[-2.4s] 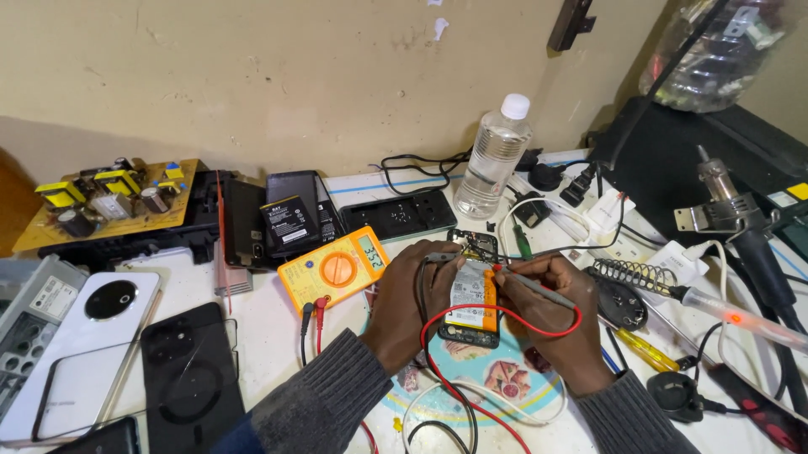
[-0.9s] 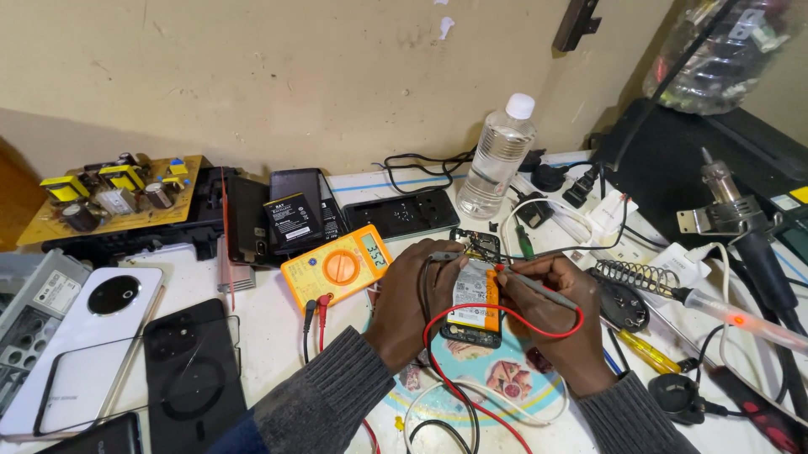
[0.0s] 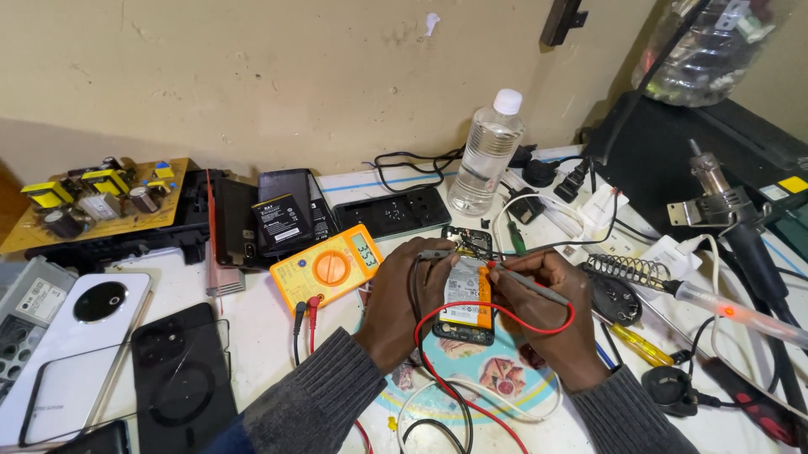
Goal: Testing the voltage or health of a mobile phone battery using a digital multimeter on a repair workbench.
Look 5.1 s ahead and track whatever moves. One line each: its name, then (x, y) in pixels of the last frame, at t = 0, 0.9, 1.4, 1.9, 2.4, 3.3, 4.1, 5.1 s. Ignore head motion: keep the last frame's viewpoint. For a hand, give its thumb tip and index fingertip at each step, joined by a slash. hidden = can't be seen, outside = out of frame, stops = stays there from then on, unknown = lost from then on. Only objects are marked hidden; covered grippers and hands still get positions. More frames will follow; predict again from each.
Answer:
yellow digital multimeter: (328, 269) (328, 269) (328, 269) (328, 269) (328, 269) (353, 256) (380, 208) (388, 192)
grey test probe with black lead: (434, 253) (434, 254) (433, 254) (430, 249) (424, 251) (375, 272) (402, 211) (450, 281)
left hand: (456, 249)/(454, 241) (453, 248)/(454, 241) (452, 248)/(452, 241) (448, 240)/(451, 236) (447, 245)/(445, 241) (359, 281)/(348, 245) (411, 194)/(373, 189) (455, 265)/(452, 264)

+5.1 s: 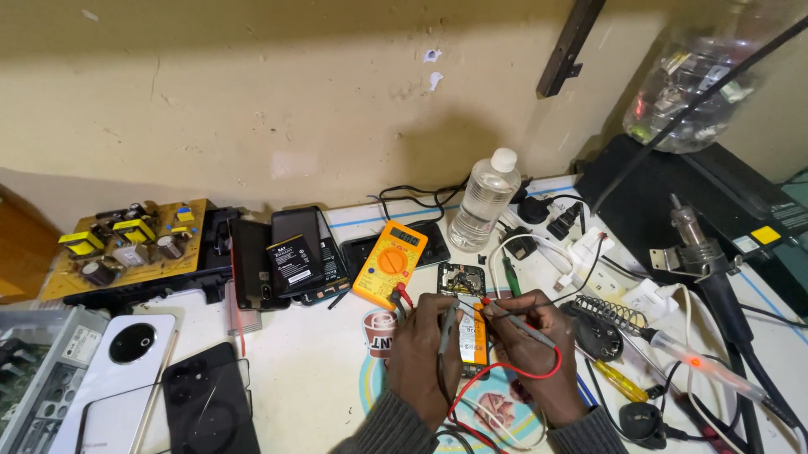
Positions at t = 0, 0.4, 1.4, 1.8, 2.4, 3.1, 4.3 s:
grey test probe with black lead: (447, 328) (425, 326) (440, 320) (443, 322) (442, 324) (442, 322) (441, 315)
grey test probe with red lead: (524, 327) (523, 324) (523, 326) (523, 326) (522, 325) (514, 321) (511, 315)
left hand: (452, 314)/(449, 311) (440, 307)/(433, 304) (446, 311)/(450, 309) (451, 313)/(451, 318) (449, 316)/(450, 315) (451, 314)/(452, 313) (444, 310)/(445, 303)

